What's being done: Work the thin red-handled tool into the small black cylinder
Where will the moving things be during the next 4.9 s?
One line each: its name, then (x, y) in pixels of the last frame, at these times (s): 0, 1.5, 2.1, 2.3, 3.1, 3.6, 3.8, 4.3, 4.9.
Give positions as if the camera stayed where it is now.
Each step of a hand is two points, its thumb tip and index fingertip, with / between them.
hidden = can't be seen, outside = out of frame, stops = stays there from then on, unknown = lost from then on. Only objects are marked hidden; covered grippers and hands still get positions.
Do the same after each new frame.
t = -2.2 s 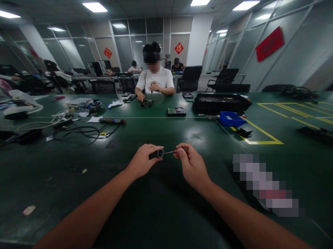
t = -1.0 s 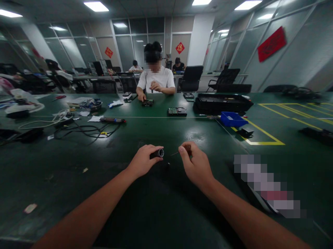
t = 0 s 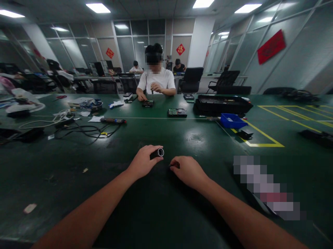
small black cylinder with silver rim: (157, 153) (162, 160) (157, 152) (155, 151) (157, 153) stops
thin red-handled screwdriver: hidden (179, 157) (179, 153) (179, 151) (177, 151) (176, 155) (176, 154) (178, 150) (178, 150)
small round black insert: (171, 165) (167, 159) (160, 152) (158, 150) (160, 152) stops
left hand: (161, 157)/(163, 147) (168, 165)/(172, 154) (160, 156)/(162, 146) (159, 155)/(161, 145) (161, 157)/(163, 147) stops
right hand: (173, 166)/(170, 167) (170, 157)/(173, 155) (176, 152)/(174, 154) (184, 150)/(181, 145) (181, 149)/(178, 148) (174, 153)/(184, 164) (177, 155)/(175, 149) (185, 144)/(181, 146) (184, 146)/(180, 146)

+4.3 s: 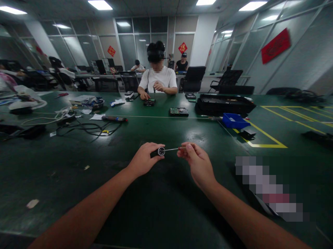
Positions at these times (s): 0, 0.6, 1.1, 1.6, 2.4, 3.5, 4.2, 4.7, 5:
thin red-handled screwdriver: (180, 149) (180, 149) (176, 154) (178, 150) (182, 147) (177, 154) (184, 146) (182, 165) (181, 163)
small round black insert: (161, 151) (162, 152) (161, 152) (161, 152) (161, 152) (161, 153) (174, 177) (174, 177) (183, 190)
right hand: (187, 143)/(182, 145) (185, 144)/(182, 145) (178, 149)/(188, 165) (179, 152)/(177, 149) (188, 142)/(185, 143) (180, 152)/(176, 154) (190, 141)/(187, 143) (176, 169)/(173, 169) (187, 203)/(180, 190)

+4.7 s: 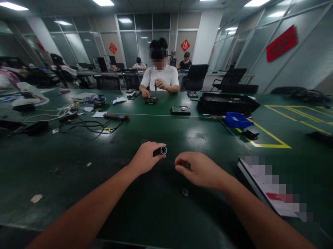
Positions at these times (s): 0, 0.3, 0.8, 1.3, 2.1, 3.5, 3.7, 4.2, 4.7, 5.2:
small black cylinder with silver rim: (160, 151) (160, 151) (161, 152) (164, 157) (165, 156) (160, 150) stops
thin red-handled screwdriver: (185, 163) (184, 162) (183, 160) (182, 158) (185, 154) (181, 149) (180, 149) (179, 152) (185, 145) (182, 148)
small round black insert: (185, 192) (185, 188) (172, 170) (169, 156) (169, 156) (164, 149) stops
left hand: (165, 155)/(167, 146) (165, 156)/(167, 146) (166, 157)/(169, 147) (171, 162)/(175, 152) (171, 162)/(175, 152) (165, 154)/(167, 144) stops
right hand: (178, 167)/(176, 168) (189, 201)/(183, 189) (177, 172)/(169, 174) (174, 157)/(169, 156) (175, 154)/(176, 151) (185, 149)/(181, 144) (184, 149)/(180, 144) (182, 151)/(178, 152) (192, 140)/(188, 142) (185, 146)/(183, 145)

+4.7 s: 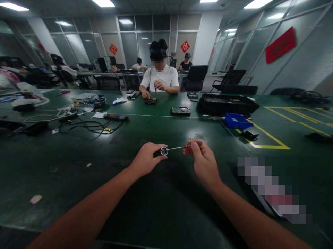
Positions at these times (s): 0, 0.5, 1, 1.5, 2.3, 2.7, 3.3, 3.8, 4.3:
thin red-handled screwdriver: (185, 147) (181, 150) (179, 153) (179, 152) (186, 147) (186, 147) (181, 152) (195, 148) hidden
small round black insert: (164, 151) (164, 152) (164, 151) (164, 151) (163, 150) (164, 152) (165, 155) (173, 169) (171, 166)
right hand: (192, 141)/(188, 143) (185, 147)/(182, 146) (182, 152)/(178, 152) (183, 151)/(179, 143) (193, 140)/(188, 143) (192, 143)/(187, 144) (182, 149)/(181, 149) (188, 144)/(187, 145) (171, 169)/(172, 168)

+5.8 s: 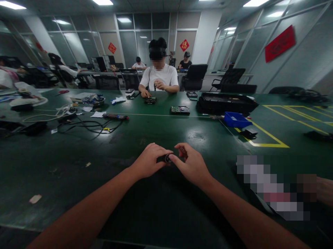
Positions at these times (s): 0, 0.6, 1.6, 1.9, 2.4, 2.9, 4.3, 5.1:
small black cylinder with silver rim: (163, 158) (158, 149) (159, 151) (159, 151) (159, 150) (160, 151) (162, 155) (159, 149)
thin red-handled screwdriver: (183, 153) (182, 150) (180, 150) (179, 151) (180, 146) (186, 144) (187, 150) hidden
small round black insert: (168, 158) (161, 148) (163, 151) (162, 150) (163, 150) (163, 150) (170, 162) (170, 162)
left hand: (168, 163)/(173, 154) (162, 152)/(164, 143) (165, 156)/(166, 146) (164, 155)/(166, 146) (164, 155)/(166, 146) (165, 155)/(167, 146) (164, 160)/(169, 150) (164, 153)/(166, 143)
right hand: (172, 155)/(174, 149) (185, 147)/(182, 143) (182, 150)/(180, 148) (181, 149)/(176, 149) (184, 145)/(181, 143) (192, 139)/(188, 141) (182, 148)/(180, 149) (176, 157)/(175, 160)

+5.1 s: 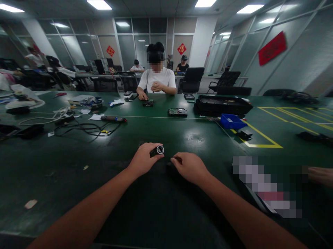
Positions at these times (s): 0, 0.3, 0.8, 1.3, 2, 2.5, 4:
small black cylinder with silver rim: (157, 151) (157, 151) (158, 152) (161, 158) (161, 157) (157, 151) (157, 152)
small round black insert: (169, 165) (169, 164) (169, 165) (166, 157) (165, 157) (161, 150) (160, 152)
left hand: (162, 155)/(163, 145) (162, 155)/(163, 146) (163, 156)/(164, 147) (168, 163)/(171, 154) (166, 161)/(170, 153) (162, 155)/(164, 146) (162, 156)/(164, 146)
right hand: (173, 159)/(173, 162) (170, 167)/(168, 167) (169, 167)/(168, 166) (168, 157)/(165, 156) (174, 153)/(171, 149) (179, 150)/(177, 150) (176, 151)/(182, 159)

